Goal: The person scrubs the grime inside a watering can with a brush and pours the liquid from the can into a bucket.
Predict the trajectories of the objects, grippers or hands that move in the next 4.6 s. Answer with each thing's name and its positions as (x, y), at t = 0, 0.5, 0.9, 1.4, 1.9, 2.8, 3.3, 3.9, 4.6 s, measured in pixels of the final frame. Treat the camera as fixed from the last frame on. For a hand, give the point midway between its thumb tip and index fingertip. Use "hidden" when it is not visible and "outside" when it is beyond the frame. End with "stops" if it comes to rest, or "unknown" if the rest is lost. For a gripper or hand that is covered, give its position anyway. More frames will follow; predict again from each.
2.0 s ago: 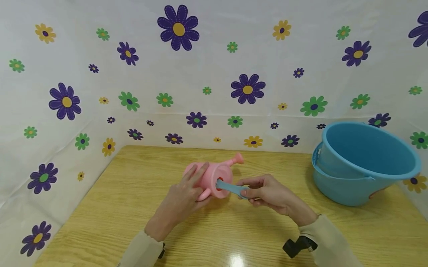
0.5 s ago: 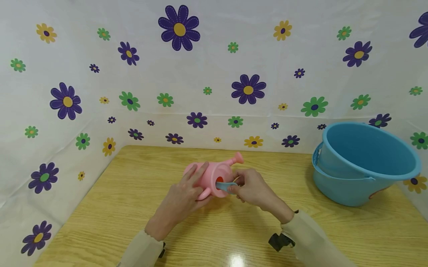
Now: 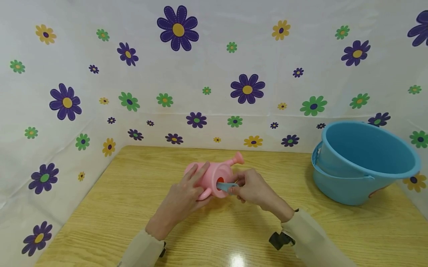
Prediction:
right hand: (221, 184) (222, 185) (229, 184) (227, 184) (219, 184) (229, 183) (231, 182) (221, 184) (219, 183)

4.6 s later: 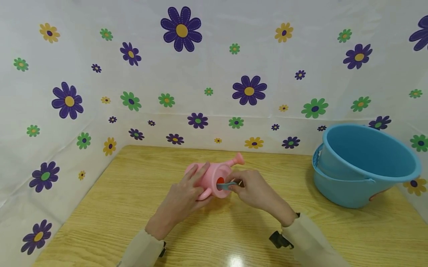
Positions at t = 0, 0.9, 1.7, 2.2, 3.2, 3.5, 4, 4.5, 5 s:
right hand: (220, 184) (227, 184) (226, 185) (219, 184) (232, 182) (232, 182) (224, 184) (220, 184) (226, 184)

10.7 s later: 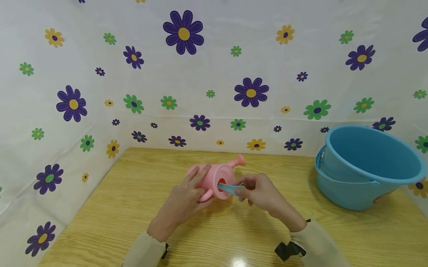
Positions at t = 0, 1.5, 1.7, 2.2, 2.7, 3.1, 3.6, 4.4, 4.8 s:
light blue brush: (230, 189) (233, 179) (233, 181) (230, 184) (231, 184) (232, 185) (232, 183) (226, 185) (226, 186)
left hand: (207, 186) (201, 195) (201, 196) (201, 196) (201, 195) (204, 193) (202, 194) (204, 192) (201, 196)

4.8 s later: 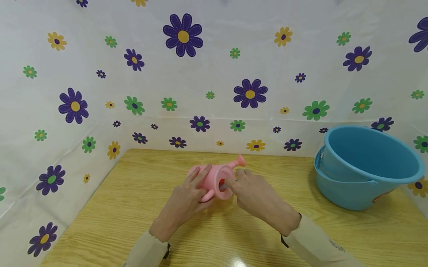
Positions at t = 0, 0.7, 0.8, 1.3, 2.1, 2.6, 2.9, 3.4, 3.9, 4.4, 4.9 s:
right hand: (229, 184) (221, 186) (220, 187) (220, 188) (228, 186) (229, 188) (221, 188) (218, 188) (223, 190) (228, 190) (222, 191)

